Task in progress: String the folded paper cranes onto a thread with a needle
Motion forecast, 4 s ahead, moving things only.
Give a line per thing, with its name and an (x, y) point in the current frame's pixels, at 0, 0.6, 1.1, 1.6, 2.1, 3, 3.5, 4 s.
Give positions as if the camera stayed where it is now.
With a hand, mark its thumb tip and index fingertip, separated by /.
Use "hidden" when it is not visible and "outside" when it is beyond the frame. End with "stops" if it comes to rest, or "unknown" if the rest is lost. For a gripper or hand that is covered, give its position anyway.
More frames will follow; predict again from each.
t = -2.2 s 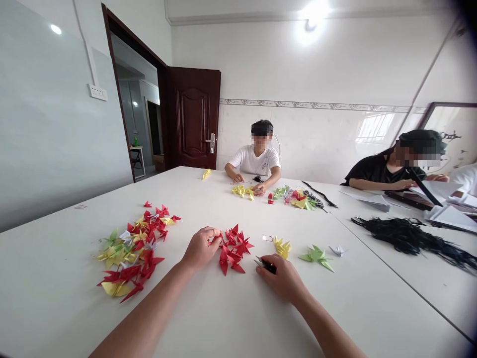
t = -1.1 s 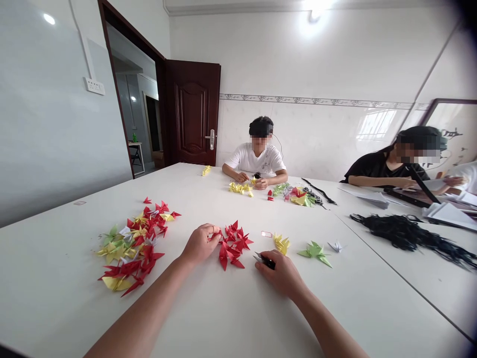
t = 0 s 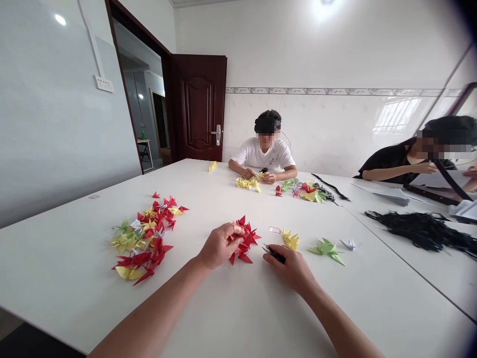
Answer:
black thread snips: (275, 255) (268, 258) (271, 255) (270, 258) (295, 246) (296, 246) (276, 256) (271, 259)
red paper crane: (240, 234) (248, 244) (250, 245) (250, 252) (279, 238) (279, 239) (259, 256) (255, 258)
left hand: (239, 239)/(244, 235) (249, 248)/(258, 238) (252, 250)/(258, 236) (253, 259)/(260, 241) (249, 252)/(257, 250) (241, 263)/(235, 221) (237, 250)/(231, 220) (190, 227)/(189, 216)
right hand: (266, 255)/(265, 256) (258, 256)/(256, 258) (260, 254)/(258, 250) (258, 257)/(258, 261) (284, 242)/(286, 246) (284, 241)/(285, 247) (263, 255)/(264, 255) (262, 257)/(263, 260)

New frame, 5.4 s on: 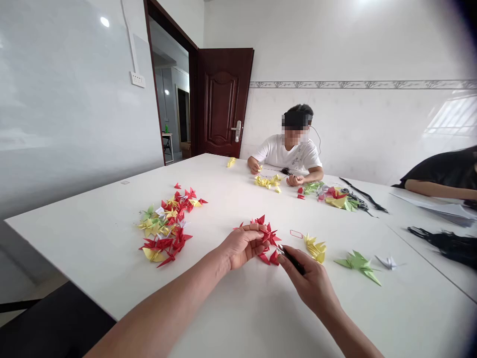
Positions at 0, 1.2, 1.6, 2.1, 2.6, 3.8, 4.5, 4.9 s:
red paper crane: (264, 235) (270, 242) (269, 242) (245, 236) (246, 241) stops
yellow paper crane: (195, 203) (195, 203) (195, 203) (195, 203) (195, 203) (198, 207) (269, 235) (275, 239)
left hand: (264, 235)/(265, 230) (275, 243)/(275, 248) (275, 244)/(274, 249) (243, 218)/(245, 216) (246, 228)/(249, 222) (210, 214)/(204, 202) (258, 235)/(268, 235) (265, 242)/(270, 251)
right hand: (280, 256)/(277, 254) (283, 257)/(278, 255) (283, 257)/(277, 254) (285, 256)/(284, 255) (281, 261)/(282, 258) (281, 261)/(281, 260) (286, 253)/(286, 252) (290, 253)/(286, 249)

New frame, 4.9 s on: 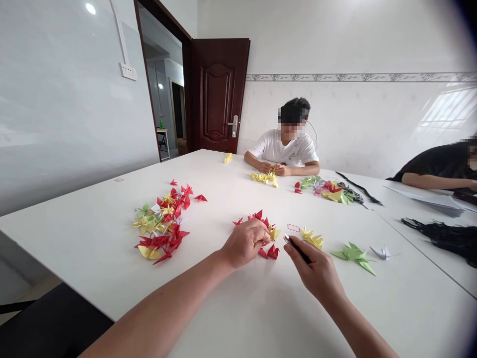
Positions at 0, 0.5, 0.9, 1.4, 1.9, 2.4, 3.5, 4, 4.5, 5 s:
black thread snips: (297, 250) (294, 251) (294, 251) (293, 256) (295, 249) (301, 251) (321, 248) (325, 246) (335, 244) (320, 245)
yellow paper crane: (273, 234) (276, 240) (279, 241) (277, 246) (280, 241) (281, 245) (305, 246) (307, 249) (313, 245) (313, 245)
red paper crane: (200, 198) (200, 198) (200, 198) (200, 198) (200, 198) (200, 198) (200, 198) (202, 198) (205, 203) (224, 201)
left hand: (263, 236)/(268, 246) (267, 242)/(270, 252) (268, 244)/(272, 254) (266, 243)/(272, 253) (267, 241)/(274, 251) (271, 246)/(278, 255) (213, 208)/(213, 200) (215, 206)/(210, 198) (210, 208)/(210, 203) (224, 206)/(222, 195)
right hand: (288, 247)/(284, 243) (285, 248)/(281, 245) (285, 248)/(281, 249) (284, 249)/(280, 251) (286, 247)/(281, 246) (285, 245)/(287, 249) (308, 245)/(312, 251) (312, 242)/(315, 249) (321, 237)/(322, 244) (306, 238)/(307, 241)

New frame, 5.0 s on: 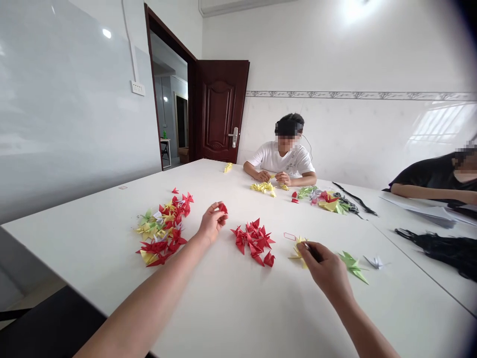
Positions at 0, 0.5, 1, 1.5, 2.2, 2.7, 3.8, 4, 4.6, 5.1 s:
black thread snips: (313, 252) (282, 262) (286, 258) (287, 259) (295, 258) stops
red paper crane: (223, 209) (261, 236) (267, 240) (269, 245) (265, 236) (274, 245) (270, 254) stops
left hand: (223, 213)/(222, 203) (263, 233)/(262, 231) (273, 244)/(271, 235) (276, 248)/(274, 239) (268, 236)/(268, 238) (271, 241)/(273, 252) (207, 220)/(203, 219) (203, 219)/(198, 213) (200, 220)/(198, 217) (202, 221)/(200, 222)
right hand: (299, 245)/(301, 248) (275, 259)/(268, 248) (277, 253)/(273, 250) (279, 253)/(274, 256) (282, 253)/(280, 244) (279, 256)/(279, 255) stops

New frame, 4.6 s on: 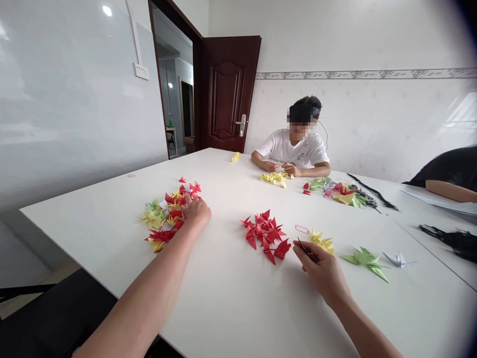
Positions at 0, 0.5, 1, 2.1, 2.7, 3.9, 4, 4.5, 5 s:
black thread snips: (307, 251) (306, 253) (308, 250) (295, 255) (298, 253) (300, 255) (300, 253) (299, 254) (302, 250)
red paper crane: (195, 198) (197, 201) (246, 204) (278, 237) (274, 232) (269, 229) (269, 229) (269, 229) hidden
red paper crane: hidden hidden hidden (187, 204) (187, 204) (184, 201) (184, 201) (189, 203) (263, 223)
left hand: (207, 210)/(205, 207) (209, 211)/(206, 212) (245, 210)/(248, 210) (275, 240)/(284, 241) (269, 233)/(276, 233) (208, 210)/(205, 205) (203, 212)/(200, 209) (208, 207)/(207, 204) (263, 227)/(270, 216)
right hand: (293, 247)/(292, 245) (292, 247)/(291, 248) (293, 246)/(293, 243) (287, 252)/(281, 246) (290, 249)/(284, 245) (287, 252)/(290, 248) (288, 252)/(291, 249) (288, 252)/(289, 249) (291, 246)/(292, 243)

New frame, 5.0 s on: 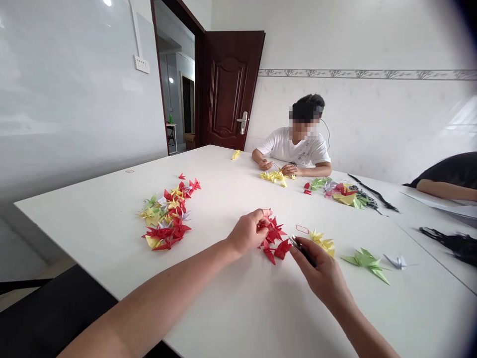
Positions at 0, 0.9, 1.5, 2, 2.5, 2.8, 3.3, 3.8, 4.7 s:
red paper crane: (265, 223) (278, 237) (277, 239) (270, 225) (267, 229) (263, 230) (263, 230) (263, 230) hidden
left hand: (264, 227)/(272, 216) (278, 243)/(288, 231) (279, 243)/(288, 230) (265, 228)/(275, 219) (268, 234)/(276, 228) (253, 214)/(253, 204) (211, 208)/(196, 197) (212, 205)/(203, 195) (275, 237)/(280, 243)
right hand: (293, 247)/(294, 243) (288, 252)/(284, 246) (288, 252)/(283, 247) (295, 248)/(293, 243) (293, 249)/(292, 246) (293, 250)/(293, 247) (292, 251)/(292, 247) (290, 252)/(291, 247) (302, 247)/(299, 233)

